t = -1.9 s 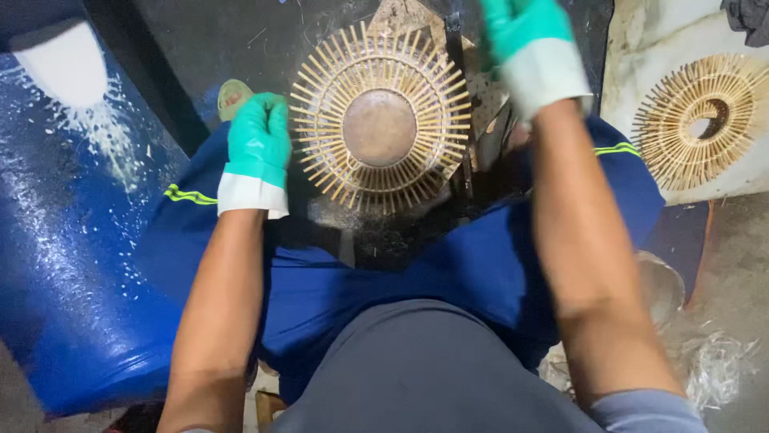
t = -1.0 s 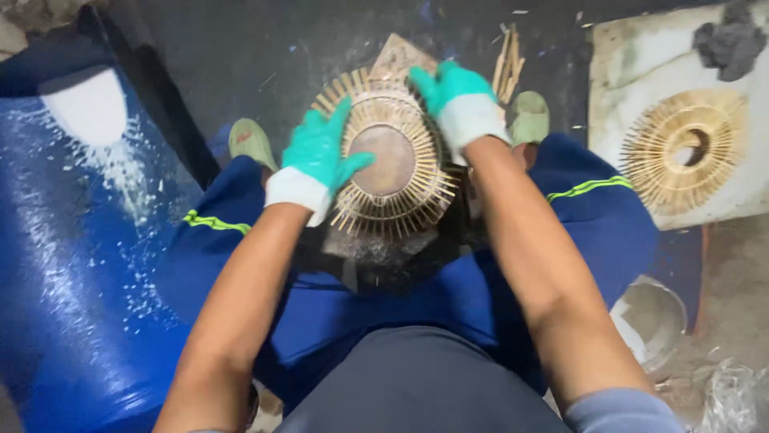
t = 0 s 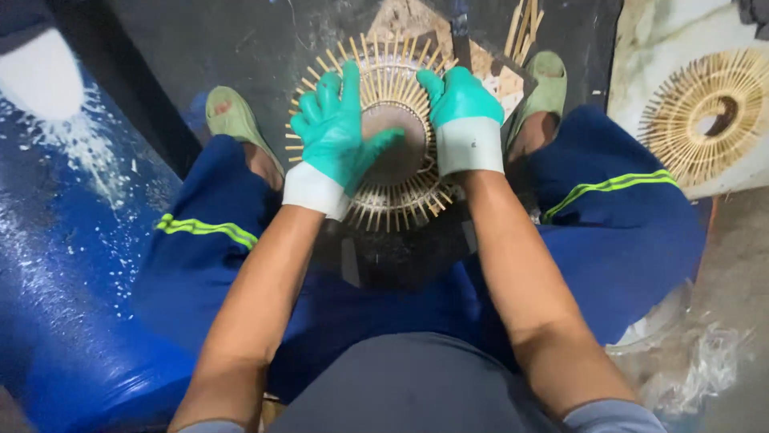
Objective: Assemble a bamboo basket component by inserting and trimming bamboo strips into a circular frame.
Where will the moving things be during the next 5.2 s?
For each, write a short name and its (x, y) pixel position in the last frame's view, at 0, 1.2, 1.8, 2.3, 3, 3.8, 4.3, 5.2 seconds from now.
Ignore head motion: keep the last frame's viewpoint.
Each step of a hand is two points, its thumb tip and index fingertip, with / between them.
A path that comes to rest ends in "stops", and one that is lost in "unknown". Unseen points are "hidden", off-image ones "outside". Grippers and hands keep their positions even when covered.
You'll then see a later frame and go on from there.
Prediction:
left hand: (395, 144)/(348, 69) (346, 74)/(323, 76) (273, 118)/(271, 114) (338, 155)/(299, 98) (408, 202)/(408, 114) (312, 136)/(288, 103) (282, 145)/(279, 127) (395, 165)/(332, 88)
right hand: (425, 80)/(447, 91) (438, 91)/(454, 106) (513, 38)/(503, 68) (451, 78)/(469, 88) (580, 100)/(575, 111) (593, 63)/(592, 69) (543, 84)/(550, 94) (426, 98)/(454, 102)

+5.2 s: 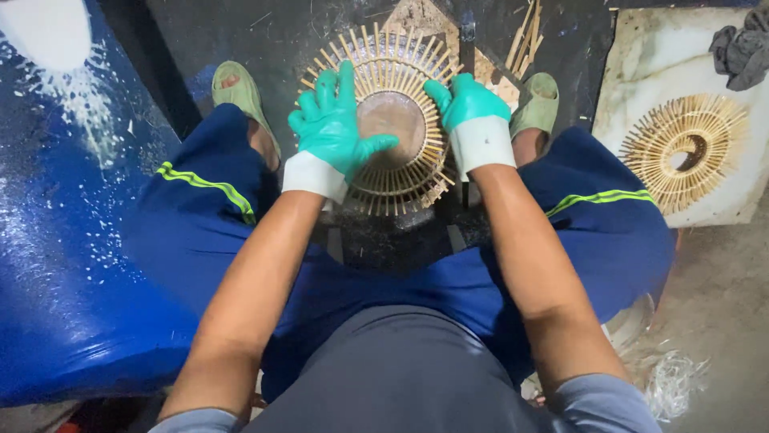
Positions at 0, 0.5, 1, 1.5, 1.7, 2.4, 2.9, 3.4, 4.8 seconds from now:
long dark metal blade: (465, 96) (465, 96) (494, 124) (470, 137) (412, 147) (481, 145) (498, 112) (525, 120) (499, 127)
flat bamboo stick: hidden hidden hidden (452, 147) (413, 164) (447, 168) (472, 141) (487, 142) (472, 151)
left hand: (393, 146)/(342, 62) (386, 153)/(341, 92) (381, 154)/(352, 93) (387, 133)/(368, 88) (373, 117)/(374, 103) (415, 177)/(437, 157) (398, 160)/(391, 98) (396, 158)/(399, 98) (397, 166)/(410, 108)
right hand: (430, 85)/(455, 94) (473, 131)/(502, 128) (496, 121)/(478, 140) (470, 198)/(466, 186) (438, 207)/(428, 190) (459, 182)/(456, 180) (486, 149)/(504, 149) (505, 151)/(514, 157) (489, 156)/(503, 163)

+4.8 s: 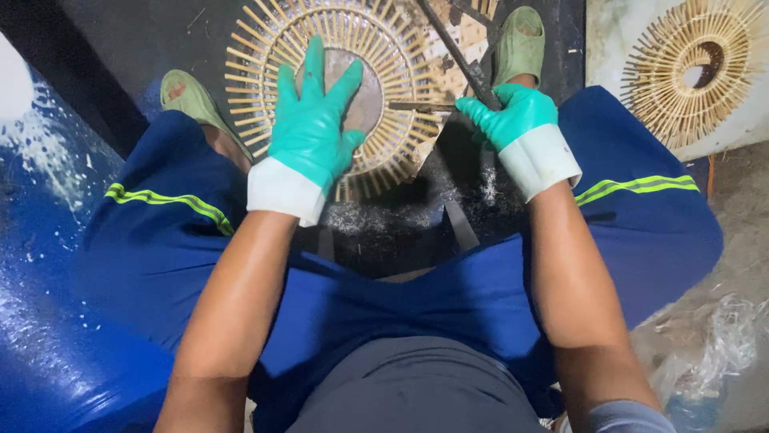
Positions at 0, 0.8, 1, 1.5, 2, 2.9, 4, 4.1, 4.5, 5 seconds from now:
round spoked bamboo basket frame with solid brown center: (338, 94) (337, 91) (335, 94) (335, 91) (334, 91) (332, 94) (329, 95) (333, 92) (334, 90) (336, 75)
long dark metal blade: (463, 63) (483, 49) (456, 56) (469, 50) (451, 57) (569, 186) (525, 54) (616, 83) (590, 124) outside
flat bamboo stick: (447, 108) (456, 90) (445, 94) (450, 93) (440, 96) (412, 165) (438, 114) (446, 113) (416, 115) (468, 64)
right hand: (464, 105)/(484, 112) (472, 90)/(488, 96) (458, 93)/(482, 85) (462, 93)/(489, 84) (455, 96)/(479, 89) (440, 152)/(428, 132) (459, 112)/(487, 117) (467, 111)/(470, 110) (446, 111)/(436, 99) (504, 65)/(515, 74)

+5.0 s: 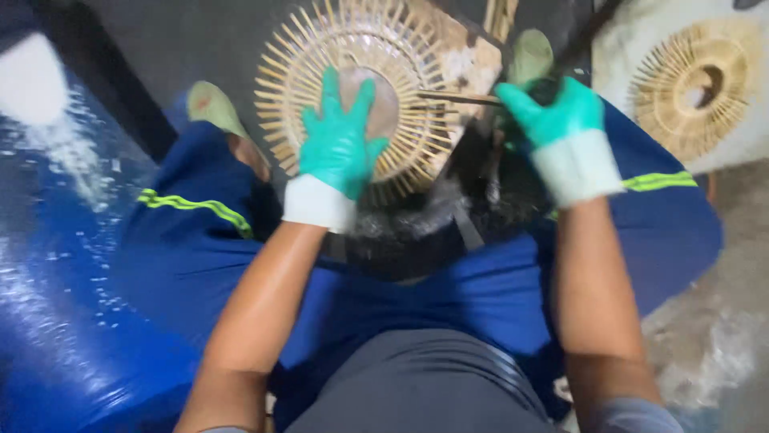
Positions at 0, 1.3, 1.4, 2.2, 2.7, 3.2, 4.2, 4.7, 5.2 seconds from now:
round spoked bamboo basket frame with solid brown center: (358, 106) (356, 118) (355, 117) (361, 125) (365, 129) (363, 128) (360, 122) (363, 125) (364, 128)
long dark metal blade: (577, 48) (616, 139) (622, 117) (439, 87) (449, 110) stops
flat bamboo stick: (478, 100) (445, 143) (449, 126) hidden hidden hidden hidden hidden hidden
left hand: (381, 154)/(366, 91) (373, 158)/(367, 100) (376, 153)/(367, 98) (345, 117)/(324, 101) (366, 50)/(344, 40) (359, 47)/(339, 38) (274, 93)/(271, 86) (360, 140)/(326, 44) (317, 116)/(273, 59)
right hand: (510, 102)/(520, 110) (469, 134)/(458, 125) (475, 113)/(466, 102) (465, 102)/(479, 102) (385, 54)/(409, 69) (394, 43)/(419, 51) (479, 7)/(482, 69) (406, 63)/(428, 88) (408, 63)/(426, 90)

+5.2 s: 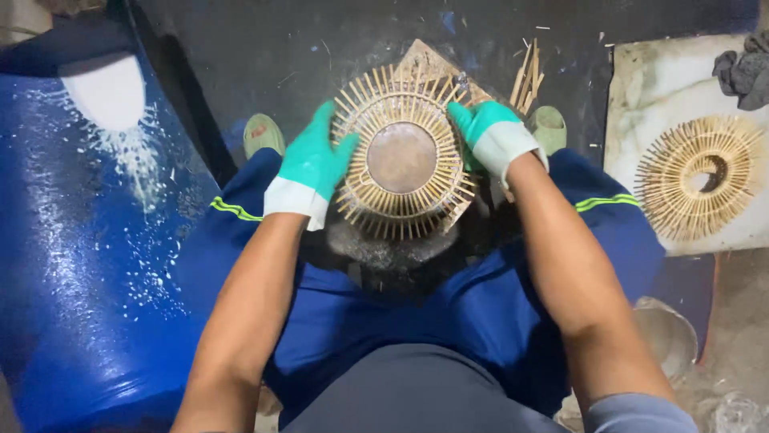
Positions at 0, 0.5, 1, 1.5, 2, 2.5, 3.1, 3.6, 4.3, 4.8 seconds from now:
left hand: (364, 142)/(335, 92) (367, 105)/(353, 110) (347, 118)/(332, 125) (304, 140)/(309, 141) (347, 154)/(317, 115) (319, 144)/(305, 135) (374, 168)/(331, 126) (428, 184)/(384, 122) (406, 199)/(389, 126) (357, 183)/(354, 166)
right hand: (449, 108)/(461, 132) (445, 109)/(454, 121) (425, 90)/(452, 105) (548, 43)/(531, 61) (551, 47)/(535, 69) (503, 61)/(505, 94) (432, 131)/(455, 150) (523, 86)/(526, 106) (561, 68)/(556, 82) (534, 43)/(532, 53)

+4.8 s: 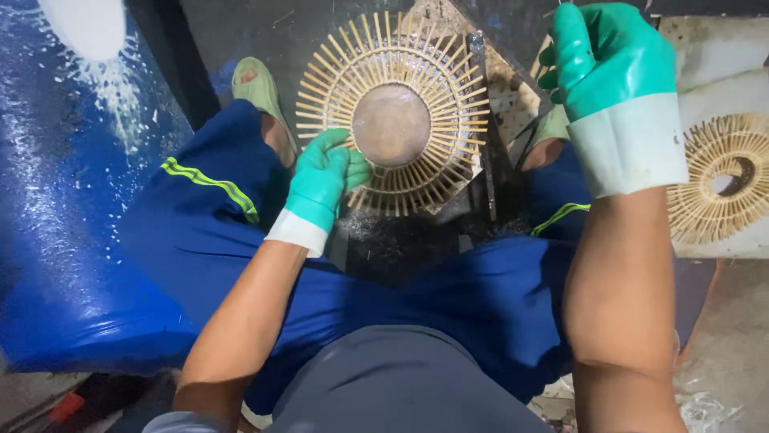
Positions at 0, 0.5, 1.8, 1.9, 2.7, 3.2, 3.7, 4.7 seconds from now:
round spoked bamboo basket frame with solid brown center: (390, 124) (398, 121) (418, 128) (418, 130) (394, 137) (395, 136) (408, 133) (381, 141)
left hand: (347, 152)/(347, 133) (329, 125)/(333, 112) (432, 164)/(414, 94) (429, 165)/(416, 97) (311, 152)/(262, 109) (427, 182)/(402, 94) (422, 168)/(403, 90) (350, 161)/(341, 138)
right hand: (561, 12)/(557, 25) (625, 53)/(618, 64) (622, 91)/(613, 99) (617, 86)/(606, 96) (523, 53)/(537, 53) (478, 88)/(493, 78) (509, 90)/(525, 84) (386, 142)/(397, 78)

